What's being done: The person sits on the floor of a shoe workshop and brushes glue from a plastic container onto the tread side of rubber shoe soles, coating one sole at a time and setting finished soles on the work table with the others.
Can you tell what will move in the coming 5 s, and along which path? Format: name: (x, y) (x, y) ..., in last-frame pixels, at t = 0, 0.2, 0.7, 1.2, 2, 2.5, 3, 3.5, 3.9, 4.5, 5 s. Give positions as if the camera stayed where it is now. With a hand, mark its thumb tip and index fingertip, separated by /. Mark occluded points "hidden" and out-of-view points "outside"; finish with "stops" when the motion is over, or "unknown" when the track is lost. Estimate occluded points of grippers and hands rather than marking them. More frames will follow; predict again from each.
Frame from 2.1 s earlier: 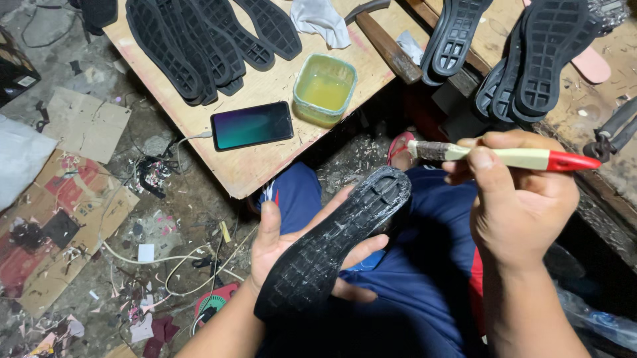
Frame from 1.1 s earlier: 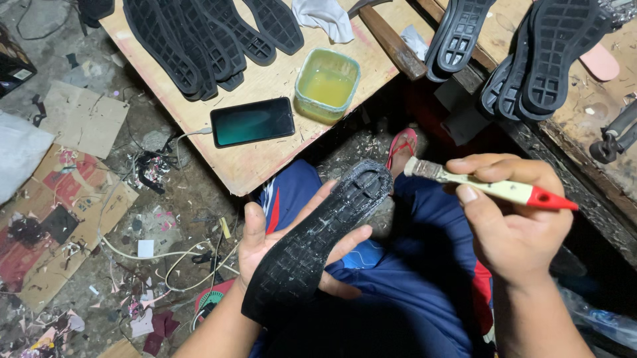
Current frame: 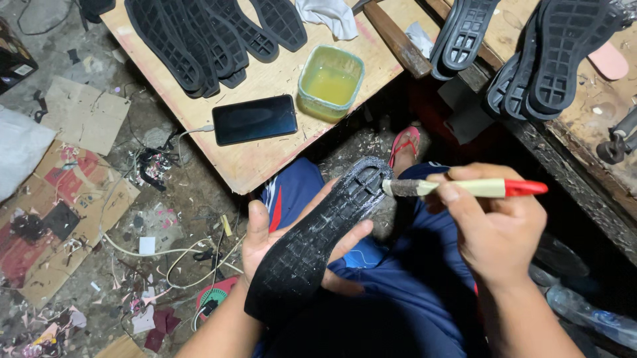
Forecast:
black rubber shoe sole: (314, 237) (315, 241) (328, 205) (339, 164) (355, 145) (370, 158) (284, 211) (294, 233) (301, 214) (365, 220) (404, 228)
cream glue brush with red tip: (464, 188) (495, 169) (412, 249) (403, 298) (377, 306) (371, 289) (415, 138) (370, 66) (369, 75) stops
left hand: (249, 201)/(339, 183) (248, 200)/(343, 183) (259, 173)/(346, 157) (264, 129)/(347, 114) (296, 107)/(362, 93) (315, 118)/(377, 104) (226, 186)/(293, 151) (230, 214)/(307, 176) (251, 199)/(306, 157) (326, 182)/(379, 163) (399, 212)/(412, 183)
right hand: (450, 188)/(458, 175) (481, 166)/(492, 154) (384, 246)/(389, 230) (382, 308)/(382, 286) (366, 310)/(361, 300) (359, 302)/(354, 287) (414, 130)/(423, 118) (365, 60)/(374, 36) (397, 52)/(400, 44) (445, 186)/(384, 182) (470, 231)/(398, 196)

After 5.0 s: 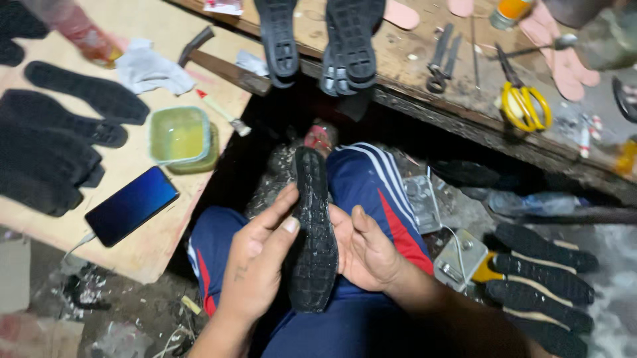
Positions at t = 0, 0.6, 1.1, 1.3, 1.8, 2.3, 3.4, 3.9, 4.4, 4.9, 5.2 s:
black rubber shoe sole: (313, 231) (535, 255) outside outside outside outside hidden hidden hidden hidden hidden
cream glue brush with red tip: (223, 111) (223, 111) (223, 111) (223, 111) (223, 111) (223, 111) (223, 111) (223, 111) (227, 111) (240, 73) (206, 108)
black rubber shoe sole: (278, 32) (278, 32) (278, 32) (278, 32) (278, 32) (278, 32) (273, 8) (171, 239) (93, 339) (207, 295) (183, 307)
left hand: (294, 222)/(298, 190) (261, 177)/(280, 182) (252, 178)/(265, 183) (252, 178)/(263, 183) (250, 180)/(261, 184) (247, 186)/(260, 184) (199, 316)/(221, 275) (237, 274)/(191, 271) (129, 315)/(97, 279) (209, 290)/(222, 254) (172, 287)/(208, 244)
right hand: (360, 205)/(299, 204) (586, 285)/(539, 257) outside outside outside/(551, 355) (556, 343)/(549, 340) (276, 69)/(294, 25) (292, 268)/(253, 238) (236, 117)/(238, 101) (235, 81)/(240, 72) (208, 122)/(211, 114)

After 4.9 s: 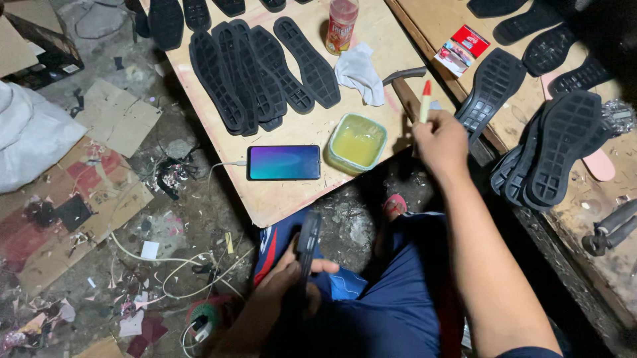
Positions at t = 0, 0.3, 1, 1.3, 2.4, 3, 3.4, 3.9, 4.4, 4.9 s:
cream glue brush with red tip: (423, 117) (386, 132) (401, 139) (434, 178) (419, 222) (420, 232) (392, 257) (386, 136) (386, 142) (423, 194)
black rubber shoe sole: (302, 273) (288, 272) (285, 266) (305, 259) (329, 268) (317, 261) (315, 256) (301, 270) (277, 256) (305, 255)
left hand: (294, 265)/(310, 240) (275, 245)/(310, 227) (271, 264)/(292, 213) (298, 272)/(315, 197) (320, 287)/(340, 202) (301, 275)/(330, 198) (300, 265)/(324, 192) (279, 290)/(305, 224) (252, 282)/(283, 205) (279, 281)/(316, 194)
right hand: (411, 119)/(419, 114) (376, 140)/(381, 135) (390, 148)/(396, 140) (432, 174)/(426, 166) (396, 218)/(408, 205) (400, 231)/(405, 219) (370, 249)/(376, 237) (376, 146)/(381, 136) (375, 147)/(378, 140) (419, 195)/(411, 184)

